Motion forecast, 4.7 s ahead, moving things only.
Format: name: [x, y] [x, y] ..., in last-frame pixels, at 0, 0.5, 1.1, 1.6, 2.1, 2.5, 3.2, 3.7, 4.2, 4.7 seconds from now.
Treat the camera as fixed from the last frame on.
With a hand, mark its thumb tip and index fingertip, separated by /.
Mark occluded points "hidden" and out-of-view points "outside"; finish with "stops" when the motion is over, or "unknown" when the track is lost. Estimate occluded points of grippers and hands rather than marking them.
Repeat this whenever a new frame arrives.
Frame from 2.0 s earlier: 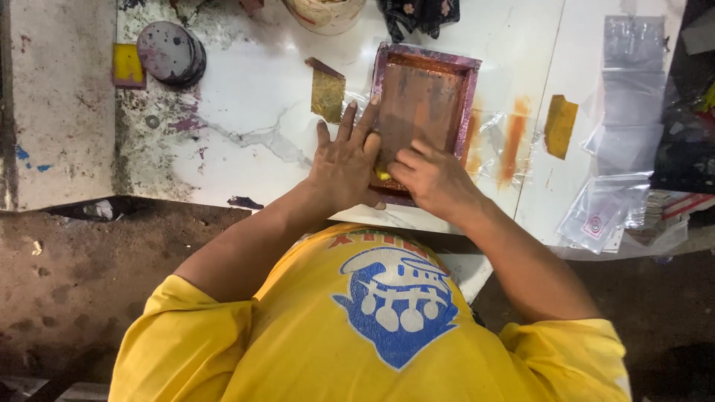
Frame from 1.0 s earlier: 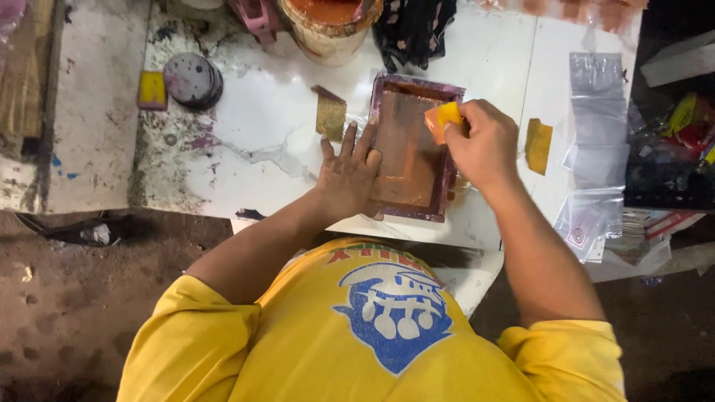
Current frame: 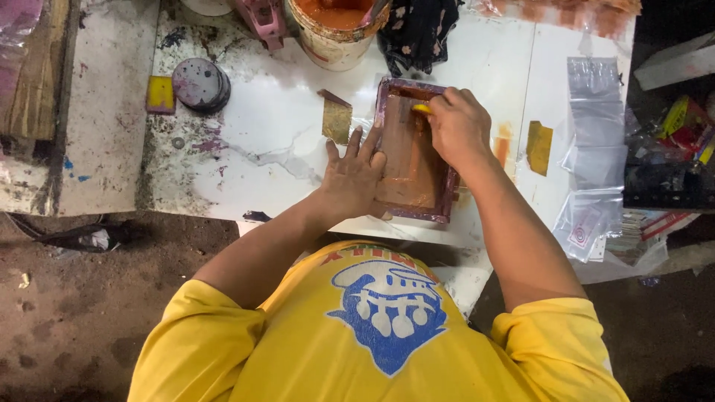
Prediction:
small yellow squeegee with orange ink: [421, 109] [414, 125] [403, 195] [437, 113] [428, 114] [424, 99] [411, 162] [408, 182] [421, 102] [416, 97]
right hand: [429, 118]/[432, 115] [416, 131]/[422, 133] [410, 208]/[413, 203] [440, 112]/[443, 106] [426, 122]/[435, 119] [432, 109]/[435, 107] [419, 168]/[425, 171] [416, 183]/[417, 181] [428, 111]/[433, 109] [421, 102]/[429, 104]

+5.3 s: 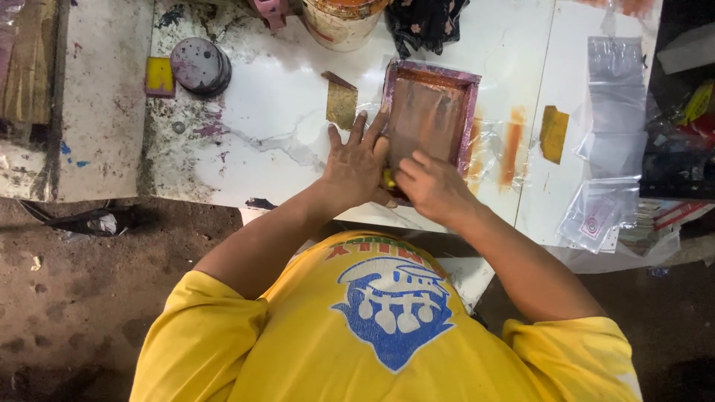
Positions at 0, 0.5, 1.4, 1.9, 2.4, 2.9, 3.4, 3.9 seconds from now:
small yellow squeegee with orange ink: [389, 178] [419, 173] [438, 98] [434, 87] [416, 173] [421, 153] [438, 99] [437, 84]
right hand: [398, 185]/[408, 187] [427, 170]/[431, 170] [438, 105]/[448, 102] [446, 93]/[447, 92] [421, 180]/[430, 184] [419, 157]/[421, 152] [436, 108]/[444, 103] [447, 92]/[452, 91]

